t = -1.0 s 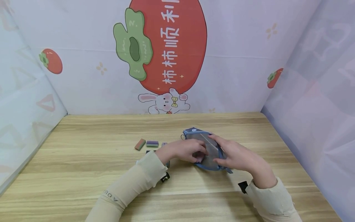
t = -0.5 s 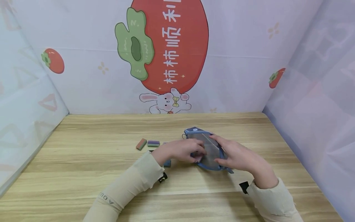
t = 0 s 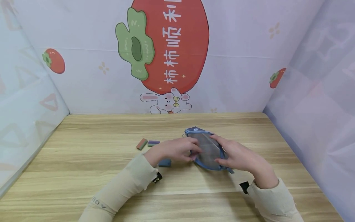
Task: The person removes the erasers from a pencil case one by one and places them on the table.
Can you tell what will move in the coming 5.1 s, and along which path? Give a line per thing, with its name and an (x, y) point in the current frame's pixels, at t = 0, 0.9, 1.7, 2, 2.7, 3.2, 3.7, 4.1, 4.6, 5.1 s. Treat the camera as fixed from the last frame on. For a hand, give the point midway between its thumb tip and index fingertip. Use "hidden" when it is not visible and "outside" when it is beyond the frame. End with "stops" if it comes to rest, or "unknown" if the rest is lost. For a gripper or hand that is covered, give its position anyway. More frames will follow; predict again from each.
pink-purple eraser: (193, 157) (180, 160) (167, 157) (165, 156) (155, 154) (149, 153) (143, 153) (137, 153) (135, 156) (134, 157)
left hand: (198, 158) (183, 162) (170, 159) (167, 158) (157, 156) (151, 156) (145, 155) (139, 154) (136, 157) (135, 158)

